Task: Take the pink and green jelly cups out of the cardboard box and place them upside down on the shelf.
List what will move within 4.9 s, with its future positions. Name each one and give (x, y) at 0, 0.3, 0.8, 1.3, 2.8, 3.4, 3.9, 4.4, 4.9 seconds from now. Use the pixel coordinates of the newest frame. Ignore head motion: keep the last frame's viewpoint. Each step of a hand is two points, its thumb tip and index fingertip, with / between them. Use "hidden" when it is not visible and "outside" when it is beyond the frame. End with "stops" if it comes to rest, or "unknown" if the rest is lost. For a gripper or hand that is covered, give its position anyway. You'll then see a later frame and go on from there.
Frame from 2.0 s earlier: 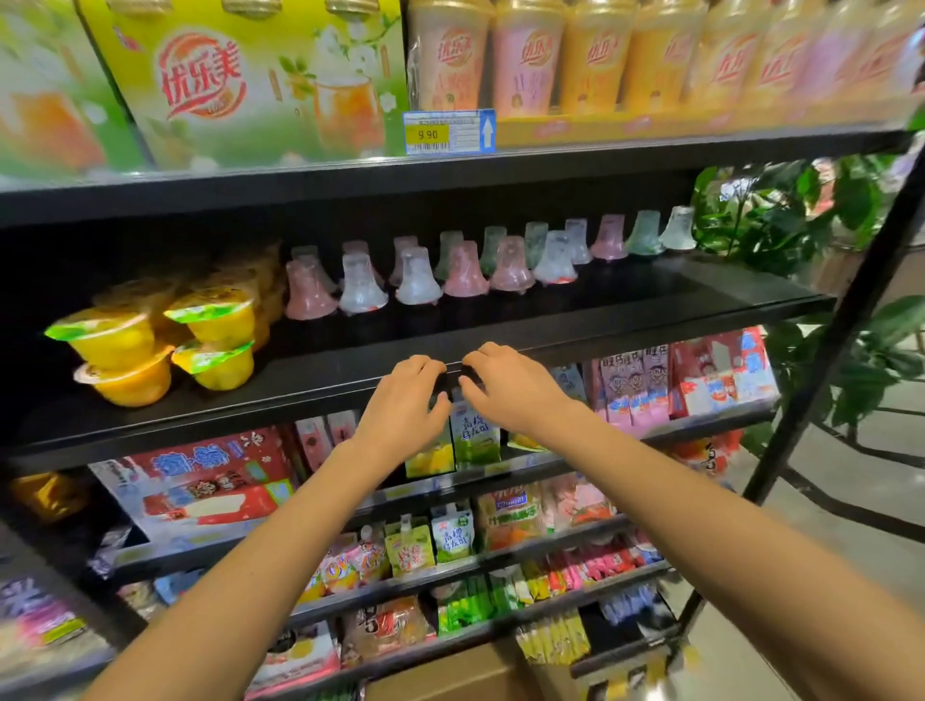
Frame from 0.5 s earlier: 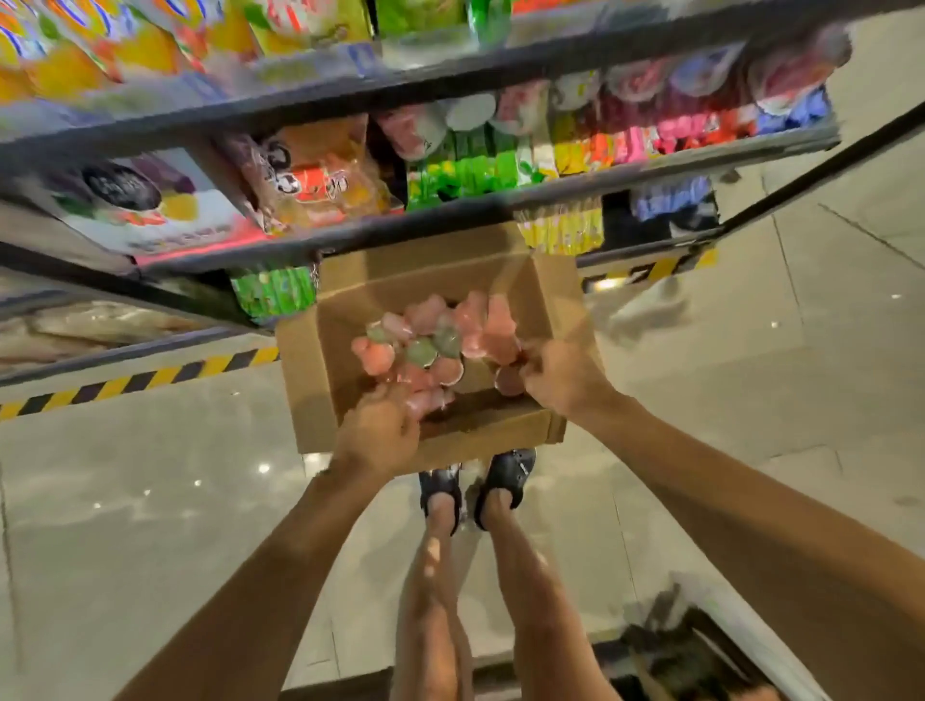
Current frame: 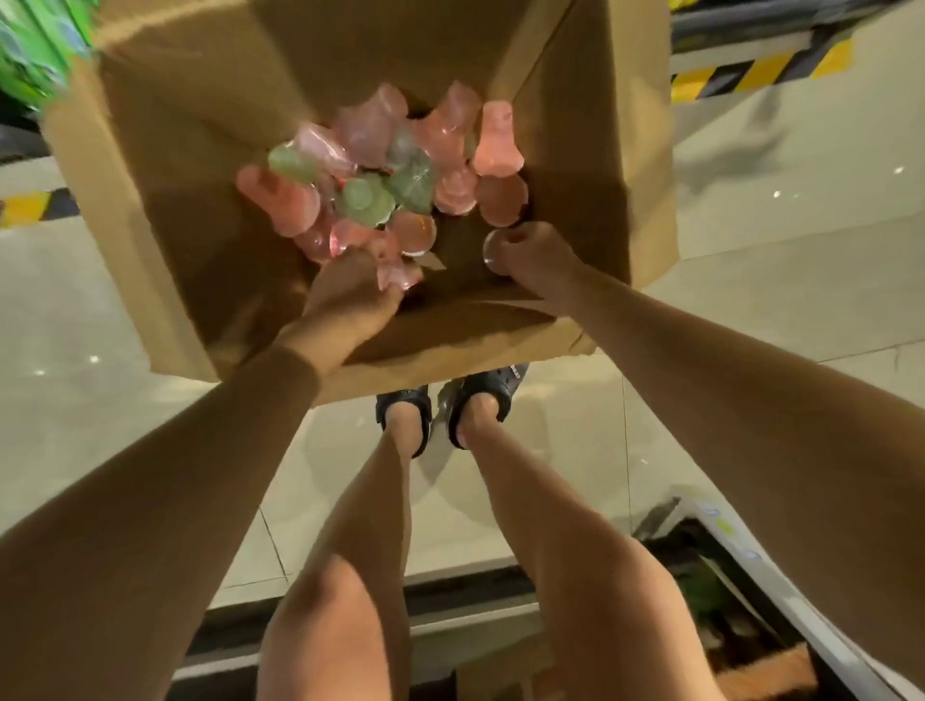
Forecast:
pink jelly cup: (382, 247) (382, 238) (383, 224) (383, 211) hidden hidden hidden hidden hidden
pink jelly cup: (497, 252) (496, 250) (495, 248) (498, 201) hidden hidden hidden hidden hidden
left hand: (406, 279)/(391, 262) (430, 238)/(409, 217) (412, 238)/(397, 203) (374, 218)/(376, 190) unknown

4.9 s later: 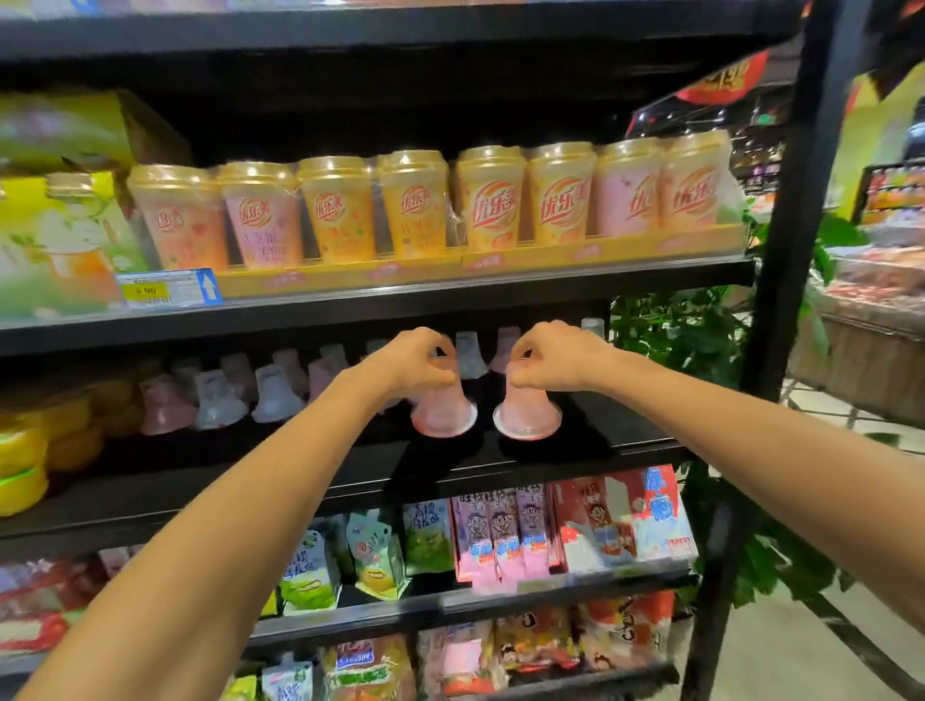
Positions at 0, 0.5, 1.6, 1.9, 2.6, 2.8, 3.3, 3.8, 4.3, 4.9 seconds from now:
pink jelly cup: (442, 405) (472, 394) (482, 397) (482, 393) (482, 393) (482, 393) (483, 385) (482, 374) (478, 371) (472, 371)
pink jelly cup: (526, 406) (557, 388) (535, 393) (536, 391) (536, 391) (536, 391) (530, 383) (522, 372) (516, 367) (513, 365)
left hand: (451, 375)/(451, 354) (476, 378)/(470, 374) (476, 375)/(469, 375) (481, 434)/(483, 409) (489, 448)/(489, 414) (488, 446)/(487, 416) (497, 434)/(488, 425) (505, 417)/(492, 403) (505, 418)/(499, 400) (502, 416)/(487, 411)
right hand: (513, 374)/(507, 367) (551, 364)/(580, 371) (550, 368)/(546, 358) (561, 417)/(551, 405) (558, 433)/(546, 411) (553, 430)/(543, 408) (546, 421)/(551, 417) (536, 410)/(534, 394) (529, 405)/(525, 386) (531, 406)/(523, 386)

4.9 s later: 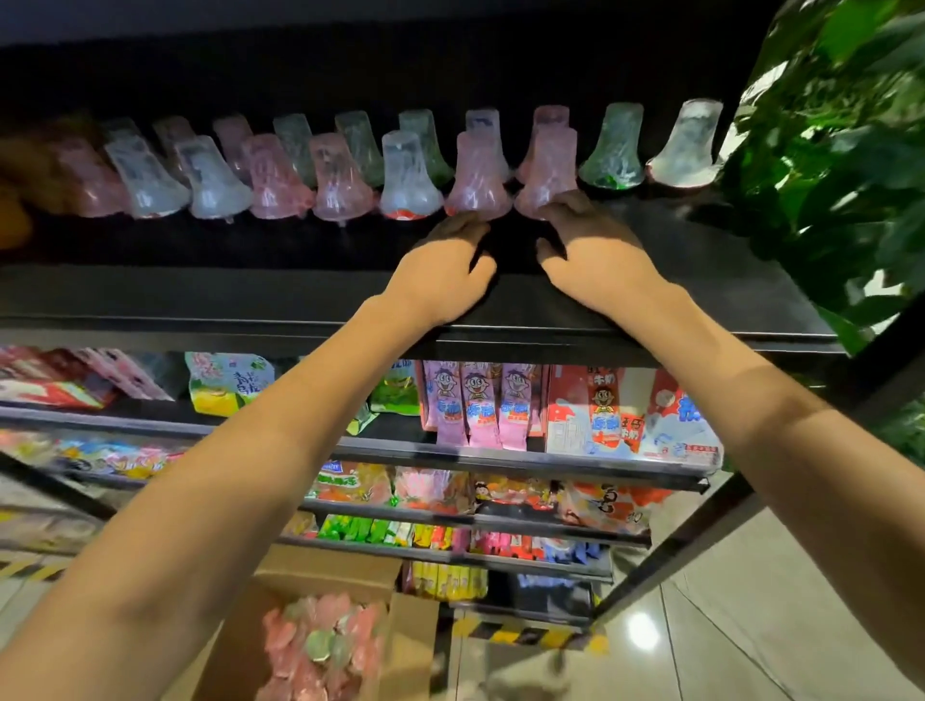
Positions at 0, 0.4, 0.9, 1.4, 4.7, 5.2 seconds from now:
left hand: (487, 254)/(474, 242) (350, 303)/(349, 270) (57, 468)/(63, 424) outside/(11, 543) unknown
right hand: (540, 244)/(540, 209) (373, 284)/(366, 262) (76, 425)/(97, 406) (43, 549)/(60, 534) (363, 672)/(369, 661) (353, 660)/(352, 652)

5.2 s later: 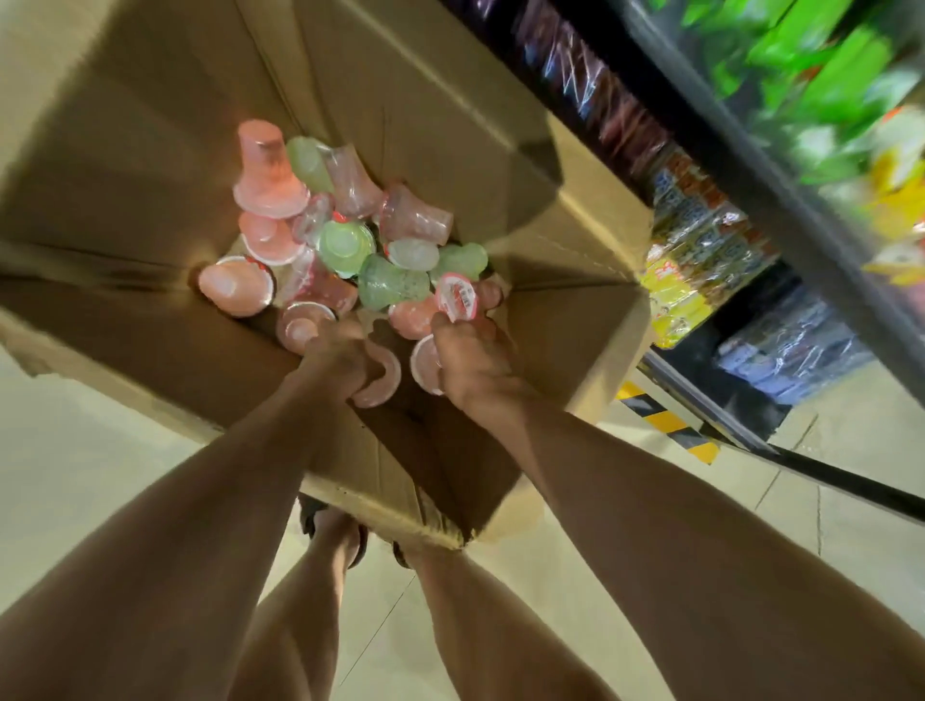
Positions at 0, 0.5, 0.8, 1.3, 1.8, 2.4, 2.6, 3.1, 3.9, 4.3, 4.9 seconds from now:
pink jelly cup: (431, 363) (511, 261) hidden hidden hidden hidden hidden hidden hidden hidden hidden
right hand: (455, 342)/(446, 321) (522, 231)/(503, 181) unknown

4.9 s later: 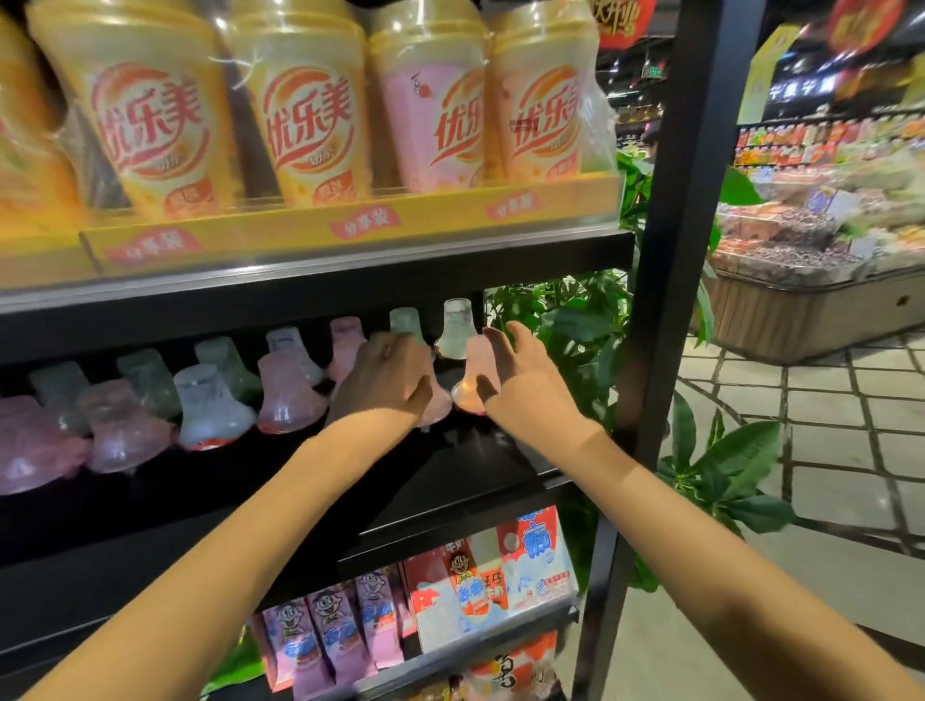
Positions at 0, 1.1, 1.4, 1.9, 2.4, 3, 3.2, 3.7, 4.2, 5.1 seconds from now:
pink jelly cup: (432, 403) (426, 365) (424, 357) (423, 358) (418, 369) (418, 369) (418, 369) hidden hidden hidden
pink jelly cup: (477, 379) (489, 355) (483, 346) (480, 348) (478, 357) (478, 357) (478, 357) hidden hidden hidden
left hand: (417, 378)/(407, 379) (463, 419)/(458, 397) (457, 406)/(454, 393) (449, 407)/(454, 389) (429, 463)/(429, 441) outside/(152, 638) outside unknown
right hand: (481, 378)/(489, 333) (477, 407)/(489, 389) (468, 402)/(482, 380) (468, 402)/(481, 380) (438, 448)/(448, 434) (210, 607)/(227, 546) outside outside unknown

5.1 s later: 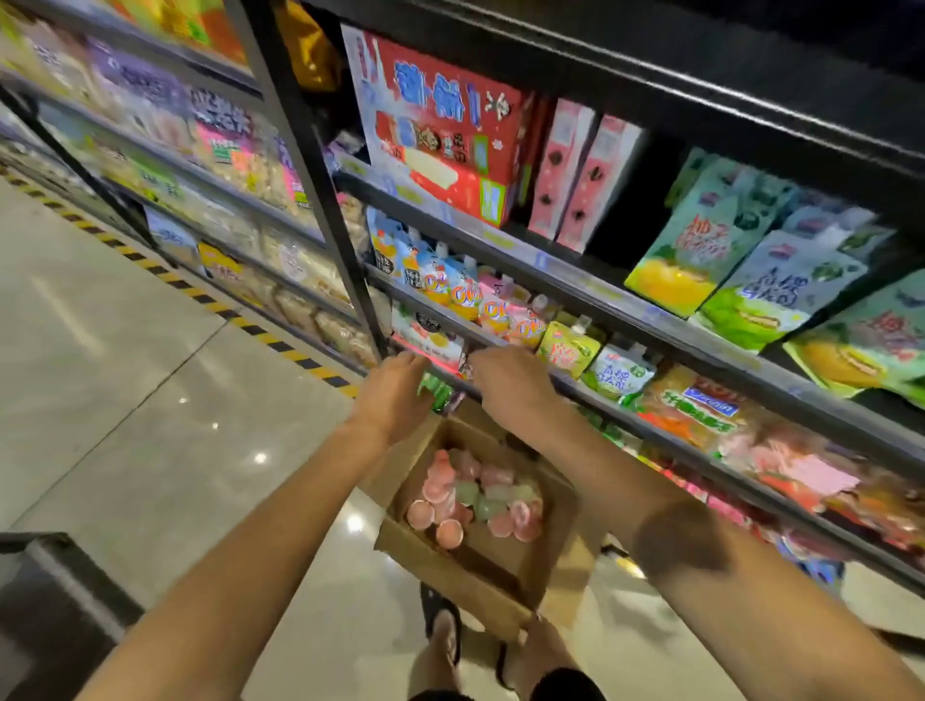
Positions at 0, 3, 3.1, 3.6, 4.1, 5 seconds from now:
pink jelly cup: (449, 533) (451, 536) (445, 531) (421, 462) (381, 363) outside
pink jelly cup: (520, 513) (508, 504) (502, 497) (484, 463) (529, 387) (916, 4)
left hand: (424, 393)/(425, 372) (452, 535)/(452, 518) (448, 525)/(449, 514) (428, 474)/(422, 442) (411, 386)/(408, 336) outside
right hand: (500, 385)/(482, 378) (511, 499)/(525, 494) (504, 490)/(517, 484) (475, 462)/(491, 434) (508, 387)/(527, 329) outside

